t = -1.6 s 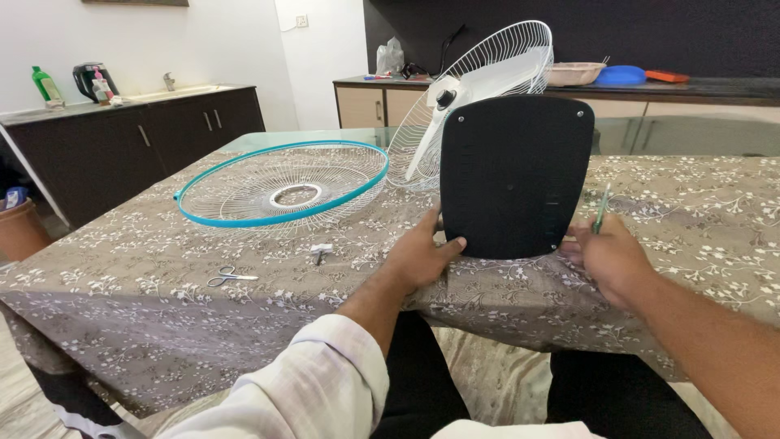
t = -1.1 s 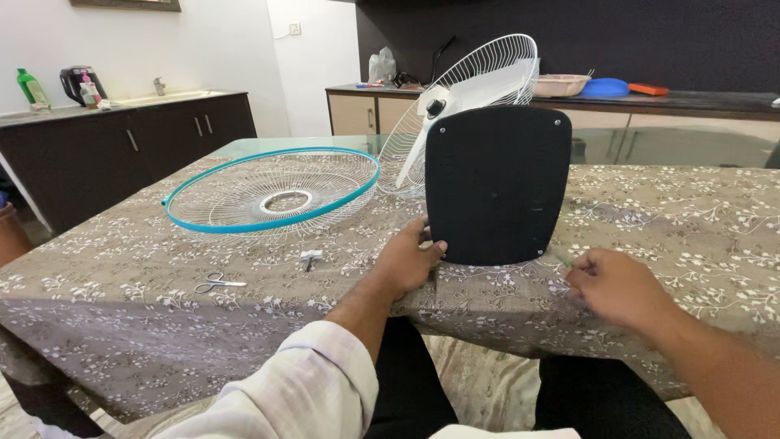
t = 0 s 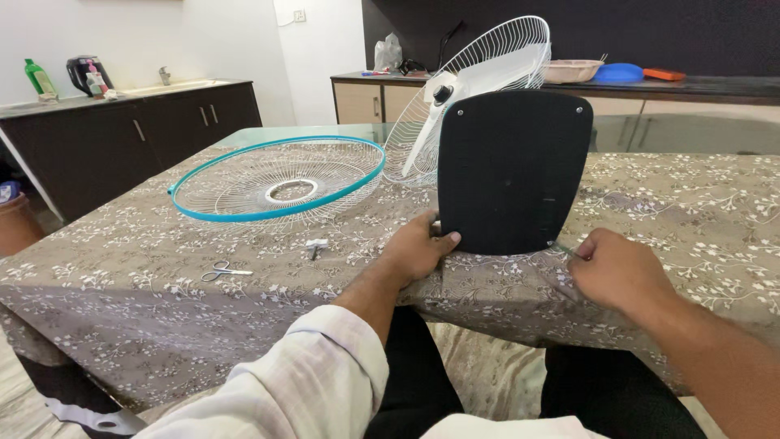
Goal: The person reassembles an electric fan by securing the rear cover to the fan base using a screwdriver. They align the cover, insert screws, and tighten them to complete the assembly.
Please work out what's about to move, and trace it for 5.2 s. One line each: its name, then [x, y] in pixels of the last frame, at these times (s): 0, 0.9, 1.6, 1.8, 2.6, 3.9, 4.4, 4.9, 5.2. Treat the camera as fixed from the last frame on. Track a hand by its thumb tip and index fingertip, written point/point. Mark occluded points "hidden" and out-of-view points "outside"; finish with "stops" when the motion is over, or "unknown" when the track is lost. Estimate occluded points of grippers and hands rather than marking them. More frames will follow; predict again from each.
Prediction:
green-handled screwdriver: [575, 255] [572, 258] [572, 257] [576, 255] [568, 254] [577, 279] [582, 282] [586, 274] [573, 263]
right hand: [575, 266]/[586, 256] [579, 266]/[584, 272] [567, 267]/[578, 263] [571, 268]/[574, 259] [576, 266]/[575, 259] [566, 261]/[564, 264] [576, 263]/[563, 273] [571, 256]/[565, 262] [571, 273]/[570, 261]

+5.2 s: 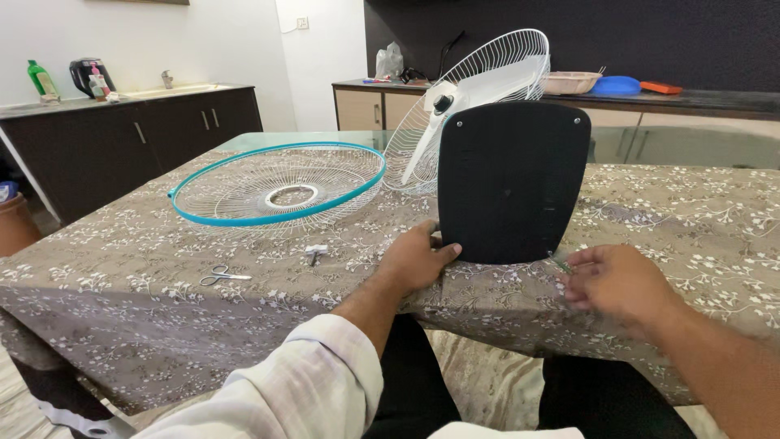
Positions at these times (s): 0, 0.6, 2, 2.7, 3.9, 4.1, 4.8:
green-handled screwdriver: [569, 270] [577, 274] [571, 270] [579, 279] [579, 279] [591, 267] [618, 184]
left hand: [458, 249]/[444, 230] [456, 249]/[442, 228] [455, 248]/[443, 229] [454, 248]/[444, 226] [457, 250]/[443, 229] [455, 250]/[442, 234] [502, 157]/[500, 80]
right hand: [567, 280]/[566, 268] [568, 288]/[580, 275] [569, 281]/[577, 273] [586, 270]/[575, 273] [577, 266]/[566, 262] [589, 253]/[580, 255] [618, 164]/[603, 172]

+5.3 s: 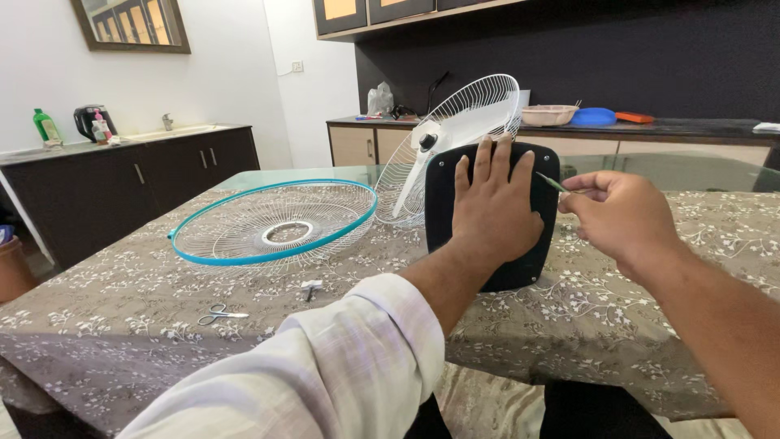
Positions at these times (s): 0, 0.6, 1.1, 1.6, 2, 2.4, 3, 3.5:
green-handled screwdriver: [563, 189] [581, 188] [585, 186] [585, 182] [583, 182] [569, 176] [560, 197] [504, 207]
left hand: [533, 213]/[524, 147] [523, 209]/[538, 145] [525, 213]/[538, 147] [530, 216]/[538, 145] [528, 217]/[538, 146] [534, 218]/[534, 143] [543, 207]/[534, 144] [496, 232]/[480, 221]
right hand: [569, 199]/[564, 188] [573, 199]/[580, 190] [576, 197]/[579, 185] [578, 191]/[579, 178] [579, 194]/[579, 181] [570, 179]/[572, 185] [562, 184]/[550, 181] [505, 209]/[490, 213]

